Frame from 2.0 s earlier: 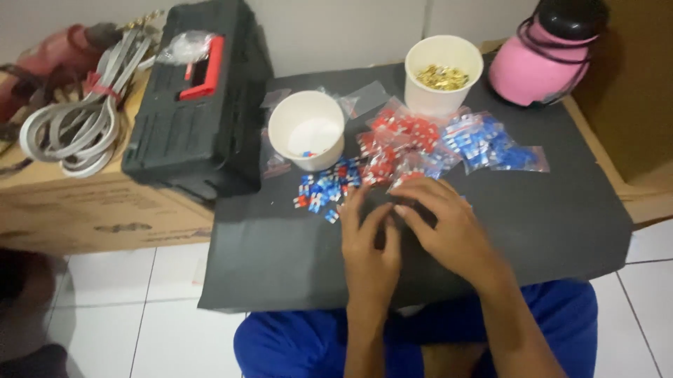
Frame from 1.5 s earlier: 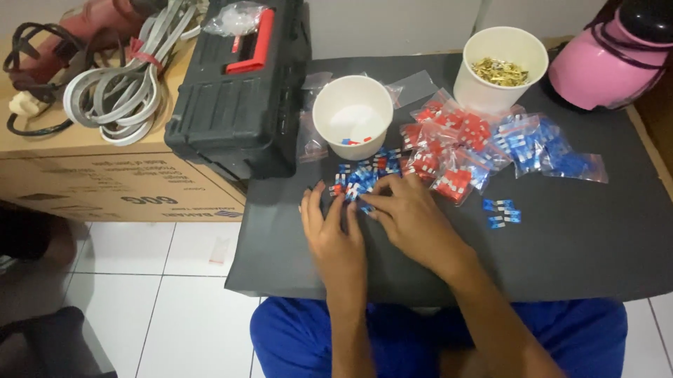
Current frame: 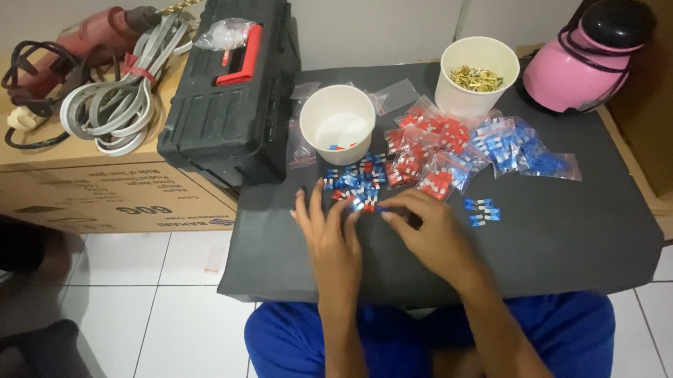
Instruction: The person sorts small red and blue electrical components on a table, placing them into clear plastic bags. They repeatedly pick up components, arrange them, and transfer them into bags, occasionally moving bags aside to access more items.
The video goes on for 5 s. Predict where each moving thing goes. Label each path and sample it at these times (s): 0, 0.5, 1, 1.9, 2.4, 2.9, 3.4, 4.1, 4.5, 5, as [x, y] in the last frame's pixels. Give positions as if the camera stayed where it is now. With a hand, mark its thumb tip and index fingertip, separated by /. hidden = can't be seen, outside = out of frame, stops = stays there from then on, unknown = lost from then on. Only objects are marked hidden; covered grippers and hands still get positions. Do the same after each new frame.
blue blade fuse: [383, 209] [475, 196] [503, 187] [490, 188] [486, 192] stops
blue blade fuse: [354, 207] [450, 208] [473, 196] stops
left hand: [357, 213]/[353, 200] [453, 212]/[452, 201] [481, 195]/[478, 184] [476, 196]/[476, 186] [479, 196]/[478, 187] [483, 196]/[474, 185] [470, 194]/[466, 176] [367, 202]/[362, 186] [364, 204]/[364, 189] [365, 202]/[367, 193]
right hand: [387, 214]/[380, 206] [484, 204]/[477, 190] [510, 190]/[511, 178] [512, 189]/[496, 180] [505, 194]/[497, 183] [508, 194]/[502, 184] [509, 186]/[504, 178] [385, 200]/[375, 190] [380, 203]/[373, 191] [381, 204]/[374, 195]

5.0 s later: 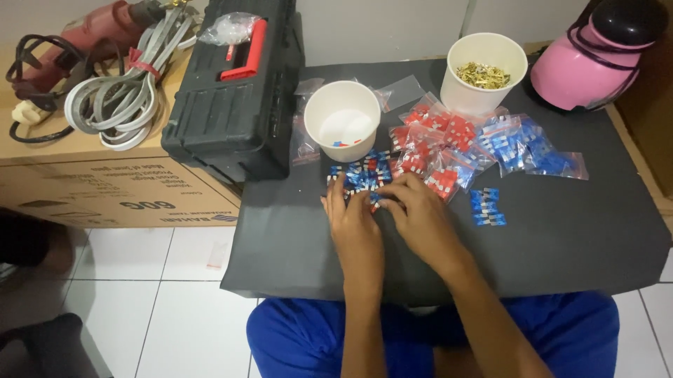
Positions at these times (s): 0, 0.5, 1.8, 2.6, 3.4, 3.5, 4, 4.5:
blue blade fuse: [376, 196] [383, 192] [522, 198] [517, 202] [513, 200] [514, 201] [511, 198] hidden
blue blade fuse: hidden [368, 193] hidden [463, 206] stops
left hand: [368, 200]/[371, 191] [370, 200]/[378, 192] [473, 207]/[474, 196] [470, 216]/[465, 205] [469, 218]/[467, 201] [470, 218]/[468, 201] [474, 215]/[466, 202] [460, 205]/[460, 194]
right hand: [384, 202]/[378, 193] [389, 200]/[379, 185] [527, 208]/[525, 192] [525, 217]/[519, 194] [526, 209]/[520, 195] [525, 211]/[522, 196] [524, 210]/[517, 195] [469, 199]/[463, 183]

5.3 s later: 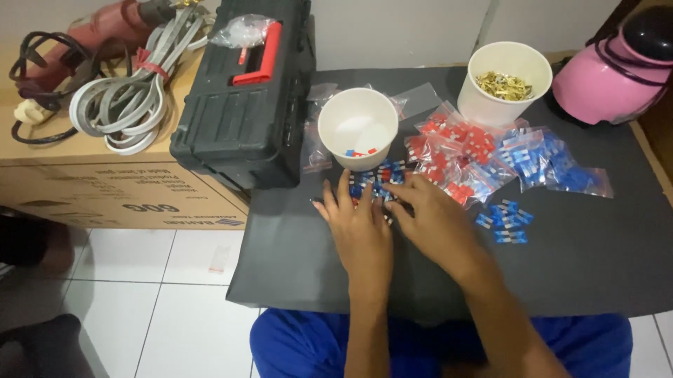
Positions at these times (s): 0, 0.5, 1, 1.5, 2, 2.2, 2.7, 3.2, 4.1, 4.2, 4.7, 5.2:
white paper cup with a few fuses: [357, 127] [357, 127] [357, 127] [357, 127] [357, 127] [357, 127] [357, 127] [357, 127] [357, 127] [357, 127] [357, 127] [352, 110]
blue blade fuse: hidden hidden hidden [385, 198] [388, 197] [393, 189] [496, 208] [530, 218] hidden hidden hidden hidden
left hand: [382, 201]/[374, 185] [376, 202]/[370, 187] [373, 201]/[369, 187] [377, 207]/[368, 188] [377, 205]/[374, 191] [377, 202]/[376, 188] [407, 213]/[410, 195] [508, 241]/[515, 223] [422, 205]/[423, 179] [410, 197]/[404, 165] [371, 166]/[354, 126] [347, 139]/[344, 117]
right hand: [392, 207]/[386, 192] [394, 204]/[390, 197] [392, 208]/[388, 196] [392, 208]/[391, 198] [397, 204]/[395, 194] [399, 197]/[396, 186] [500, 222]/[498, 206] [544, 233]/[537, 217] [439, 203]/[430, 189] [425, 193]/[414, 180] [377, 159]/[360, 137] [370, 131]/[364, 129]

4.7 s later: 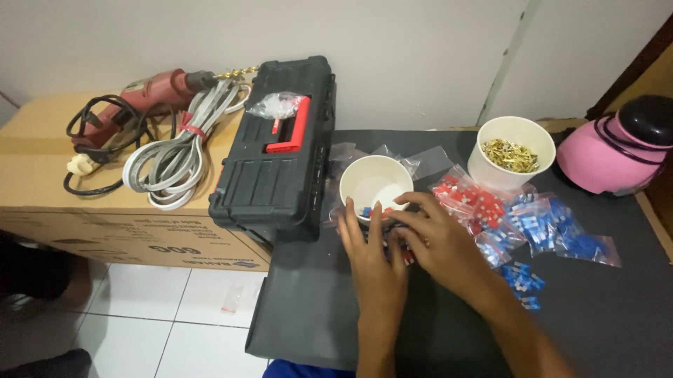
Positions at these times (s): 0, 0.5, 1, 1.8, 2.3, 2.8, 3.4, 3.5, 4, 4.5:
white paper cup with a few fuses: [376, 188] [376, 180] [420, 167] [449, 164] stops
bunch of empty clear zip bags: [416, 164] [416, 164] [416, 164] [416, 164] [353, 164] [345, 162] [345, 195] [345, 201] [346, 237] [362, 267]
left hand: [397, 241]/[382, 206] [375, 214]/[372, 194] [408, 200]/[402, 165] [429, 204]/[420, 167] [375, 191]/[366, 167] [359, 185]/[358, 165] [368, 225]/[359, 208] [367, 226]/[359, 214] [356, 268]/[349, 252] [378, 281]/[372, 259]
right hand: [403, 235]/[387, 215] [395, 207]/[389, 204] [440, 198]/[433, 192] [458, 202]/[451, 173] [378, 187]/[370, 161] [350, 155]/[356, 148] [352, 188]/[359, 204] [350, 195]/[358, 214] [354, 235]/[353, 238] [391, 260]/[379, 241]

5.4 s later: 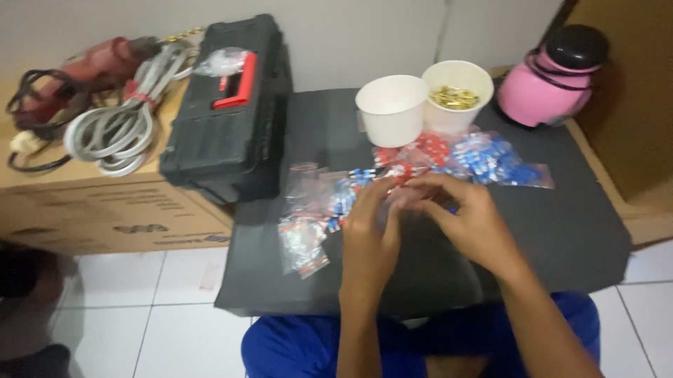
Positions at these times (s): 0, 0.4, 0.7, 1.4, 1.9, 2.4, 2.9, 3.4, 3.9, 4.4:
small clear zip bag: [404, 200] [447, 189] [453, 191] [446, 189] [447, 193] [444, 195] [433, 188] [432, 190] [439, 195] [444, 201]
blue blade fuse: hidden hidden [474, 208] [466, 185] [457, 193] [452, 194] hidden hidden hidden hidden
blue blade fuse: hidden hidden hidden hidden hidden hidden hidden [469, 199] [463, 182] [457, 196]
left hand: [405, 201]/[401, 184] [448, 194]/[461, 193] [455, 196]/[464, 192] [438, 207]/[452, 194] [448, 210]/[448, 196] [443, 208]/[446, 192] [428, 196]/[434, 179] [418, 191]/[435, 179] [433, 199]/[451, 194] [449, 209]/[448, 194]
right hand: [417, 209]/[407, 186] [477, 206]/[470, 186] [486, 220]/[477, 208] [467, 187]/[471, 179] [464, 198]/[466, 191] [463, 198]/[460, 190] [462, 206]/[462, 198] [478, 209]/[475, 195] [470, 189]/[473, 185] [470, 200]/[468, 190]

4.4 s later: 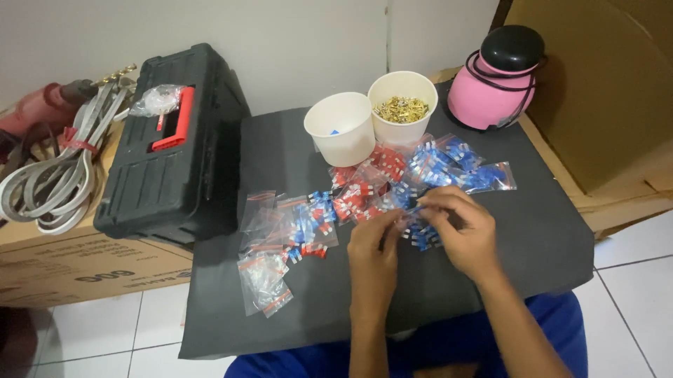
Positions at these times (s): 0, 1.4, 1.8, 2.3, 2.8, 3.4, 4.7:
small clear zip bag: [397, 219] [381, 214] [382, 216] [382, 214] [387, 216] [403, 223] [380, 218]
blue blade fuse: hidden hidden hidden [406, 220] [411, 202] [410, 217] hidden
left hand: [402, 228]/[399, 213] [376, 221]/[386, 213] [378, 220]/[390, 213] [377, 221]/[391, 214] [386, 223]/[397, 212] [403, 232]/[399, 216] [383, 222]/[383, 213]
right hand: [424, 215]/[421, 205] [409, 225]/[413, 213] [410, 225]/[411, 210] [411, 228]/[413, 216] [425, 211]/[417, 199] [422, 222]/[417, 215] [403, 240]/[404, 236]

